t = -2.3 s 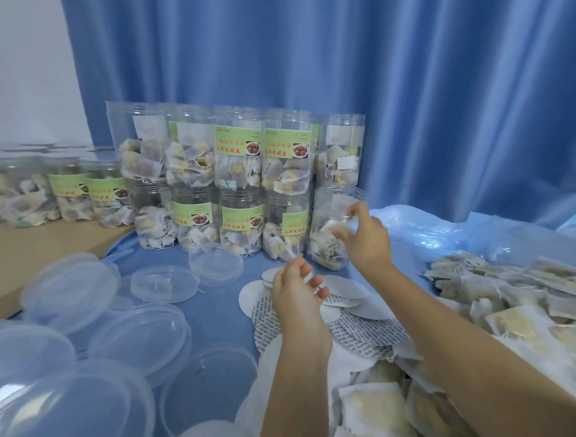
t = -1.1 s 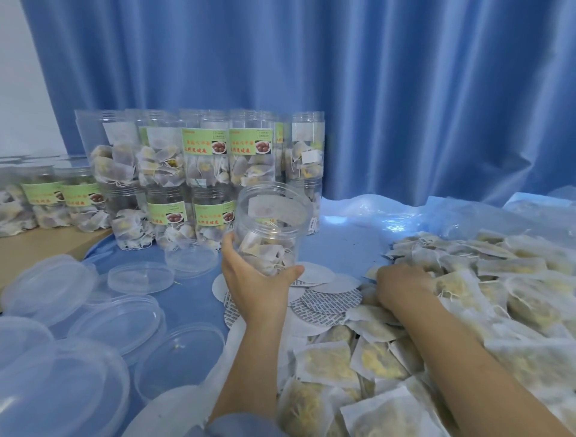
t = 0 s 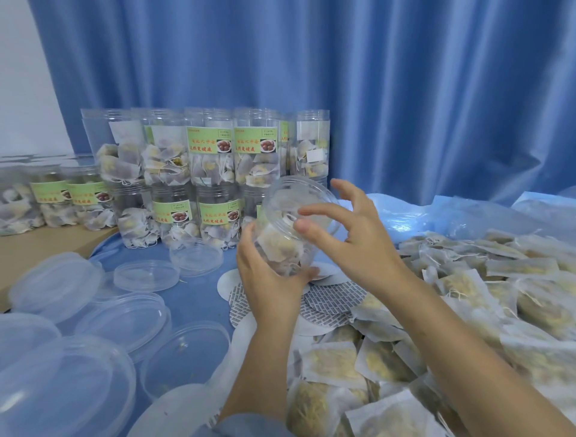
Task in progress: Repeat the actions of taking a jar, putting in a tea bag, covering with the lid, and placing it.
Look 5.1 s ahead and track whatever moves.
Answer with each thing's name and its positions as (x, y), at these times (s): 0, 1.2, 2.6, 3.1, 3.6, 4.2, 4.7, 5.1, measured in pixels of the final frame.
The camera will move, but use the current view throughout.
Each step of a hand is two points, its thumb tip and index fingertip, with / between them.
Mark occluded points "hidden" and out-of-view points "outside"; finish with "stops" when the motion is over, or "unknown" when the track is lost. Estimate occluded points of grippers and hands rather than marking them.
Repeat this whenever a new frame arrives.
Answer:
clear jar of tea bags: (290, 225) (239, 233) (239, 230) hidden hidden (236, 228) (242, 235) (269, 219)
clear plastic lid: (147, 275) (147, 275) (121, 281) (196, 212) (245, 230) (224, 201) (235, 211) (305, 200)
round printed seal liner: hidden (324, 278) (134, 271) (194, 212) (248, 230) (225, 198) (235, 210) (310, 199)
left hand: (321, 265)/(254, 218) (257, 262)/(246, 254) unknown
right hand: (295, 226)/(291, 215) (319, 270)/(316, 264) (138, 283)/(155, 280) (194, 206)/(212, 194) (231, 262)/(240, 198) (193, 213)/(205, 189) (218, 239)/(213, 196) (279, 218)/(298, 168)

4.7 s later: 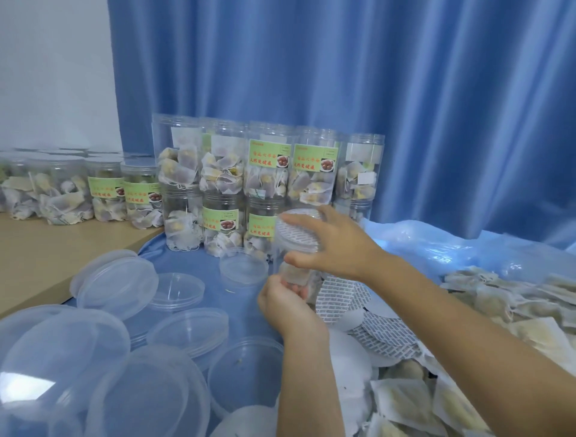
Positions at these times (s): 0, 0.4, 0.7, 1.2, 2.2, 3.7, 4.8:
clear jar of tea bags: (300, 252) (329, 240) (315, 249) (325, 257) (323, 247) outside outside
clear plastic lid: (303, 229) (383, 229) (374, 251) (384, 260) (349, 223) outside outside
round printed seal liner: (302, 228) (402, 229) hidden hidden (399, 229) outside hidden
left hand: (283, 277)/(285, 279) (303, 233)/(296, 247) (305, 237)/(284, 243) (316, 244)/(292, 247) (315, 255)/(340, 273) outside (151, 236)/(151, 203)
right hand: (285, 256)/(280, 212) (371, 246)/(389, 196) (407, 272)/(398, 204) (402, 255)/(388, 233) (387, 272)/(408, 197) unknown

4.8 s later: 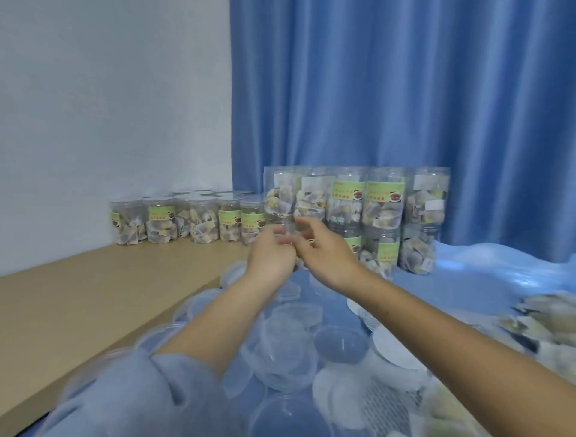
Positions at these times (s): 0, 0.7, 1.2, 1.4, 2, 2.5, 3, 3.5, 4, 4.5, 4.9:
clear jar with green label: (384, 198) (384, 198) (384, 198) (384, 198) (383, 196) (403, 219) (396, 273) (415, 275) (413, 277) (421, 269) (411, 274)
round printed seal liner: hidden hidden hidden hidden hidden hidden hidden hidden hidden (467, 313) (454, 313)
white tea bag: hidden hidden hidden hidden hidden hidden hidden (511, 364) (455, 305) (425, 267) (401, 262)
left hand: (291, 246)/(286, 228) (422, 274)/(424, 269) (393, 264)/(393, 265) (374, 266)/(374, 265) (356, 270)/(361, 267) (389, 273)/(366, 264) (434, 295)/(376, 276) (444, 303)/(381, 268) (429, 297)/(379, 264) (444, 297)/(380, 260) (435, 293)/(372, 268)
right hand: (292, 233)/(292, 217) (439, 263)/(432, 252) (375, 209)/(405, 188) (365, 196)/(412, 163) (379, 194)/(394, 170) (400, 222)/(425, 194) (423, 268)/(431, 252) (489, 358)/(495, 351) (444, 284)/(445, 282) (460, 244)/(461, 231) (463, 324)/(451, 325)

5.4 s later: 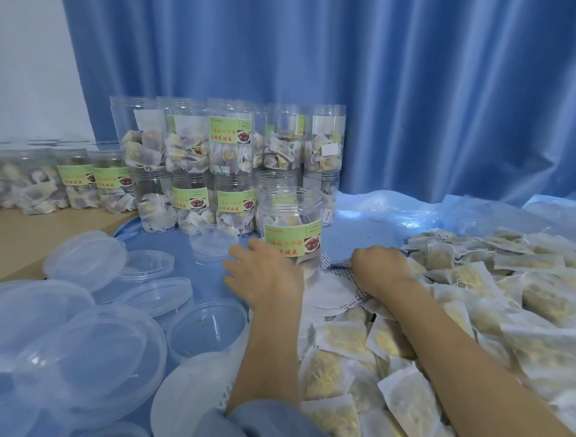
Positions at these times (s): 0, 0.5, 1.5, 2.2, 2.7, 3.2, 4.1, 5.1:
clear jar with green label: (294, 234) (294, 234) (294, 234) (294, 234) (294, 234) (292, 238) (310, 242) (318, 194)
clear plastic lid: (208, 330) (212, 307) (279, 236) (297, 236) (293, 179) (283, 204) (349, 232) (352, 167)
round printed seal liner: (347, 265) (344, 260) (308, 206) (298, 237) (295, 179) (285, 202) hidden (351, 164)
left hand: (285, 257)/(252, 251) (277, 263)/(241, 251) (247, 225)/(250, 225) (268, 194)/(307, 207) (242, 208)/(282, 205) (269, 259)/(267, 259) (271, 213)/(272, 229) (302, 221)/(317, 167)
right hand: (362, 261)/(358, 261) (334, 218)/(349, 232) (337, 179)/(325, 187) (280, 208)/(293, 190) (269, 189)/(280, 144) (270, 235)/(260, 178) (344, 266)/(335, 198) (332, 210)/(362, 153)

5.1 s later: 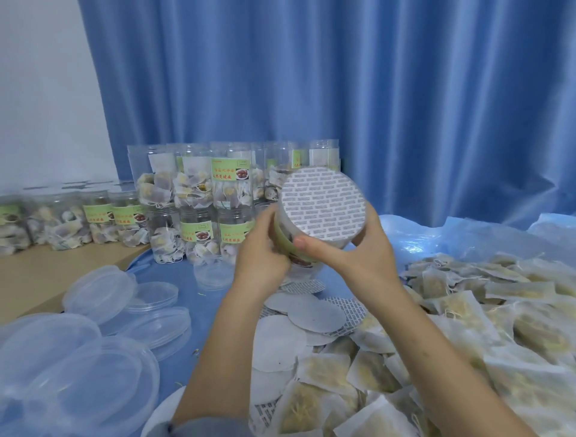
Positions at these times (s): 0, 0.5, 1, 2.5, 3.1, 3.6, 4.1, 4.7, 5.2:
clear jar with green label: (308, 225) (270, 220) outside (9, 230) (9, 230) hidden hidden hidden hidden
clear jar with green label: (272, 229) (272, 229) (272, 229) (272, 229) (272, 229) (272, 229) (271, 231) (281, 244) (298, 253)
clear plastic lid: (321, 206) (266, 210) outside outside hidden hidden hidden hidden hidden
round printed seal liner: (321, 204) (265, 208) outside outside hidden hidden hidden hidden hidden
left hand: (286, 255)/(295, 205) (243, 285)/(260, 205) outside (84, 245)/(107, 219) (327, 264)/(326, 239) (253, 248)/(254, 247) (247, 268)/(244, 264) (310, 275)/(248, 233) (329, 286)/(267, 242)
right hand: (297, 249)/(334, 192) (205, 262)/(277, 183) outside (62, 209)/(86, 198) (310, 249)/(313, 232) (274, 249)/(280, 227) (278, 234)/(285, 220) (293, 272)/(299, 246) (344, 314)/(358, 304)

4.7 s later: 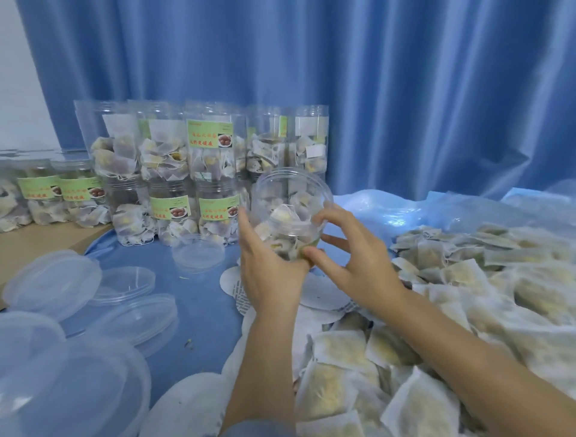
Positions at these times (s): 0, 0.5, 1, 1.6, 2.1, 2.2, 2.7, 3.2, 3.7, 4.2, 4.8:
clear jar with green label: (288, 216) (304, 226) (300, 227) (294, 229) (284, 238) stops
clear plastic lid: (133, 320) (133, 320) (133, 320) (133, 320) (133, 320) (133, 320) (184, 310) (259, 242) (299, 265) (306, 214) (277, 197)
round printed seal liner: (322, 292) (322, 292) (322, 292) (322, 292) (320, 297) (321, 298) (324, 277) (318, 233) (301, 262) (313, 215) (328, 214)
white tea bag: hidden (386, 312) (373, 272) (293, 226) hidden hidden hidden hidden hidden hidden hidden
left hand: (315, 250)/(243, 206) (337, 261)/(266, 216) (326, 263)/(257, 216) (330, 260)/(254, 225) (266, 269)/(239, 256) (239, 273)/(199, 258) (232, 298)/(213, 286) (217, 230)/(226, 257) (258, 215)/(283, 235) (273, 214)/(300, 220) (255, 273)/(253, 249)
right hand: (303, 248)/(311, 218) (353, 290)/(365, 278) (355, 269)/(354, 259) (336, 202)/(331, 210) (324, 319)/(321, 297) (326, 330)/(326, 303) (329, 245)/(329, 255) (342, 217)/(335, 221) (312, 250)/(301, 257) (281, 245)/(297, 180) (257, 208)/(250, 188)

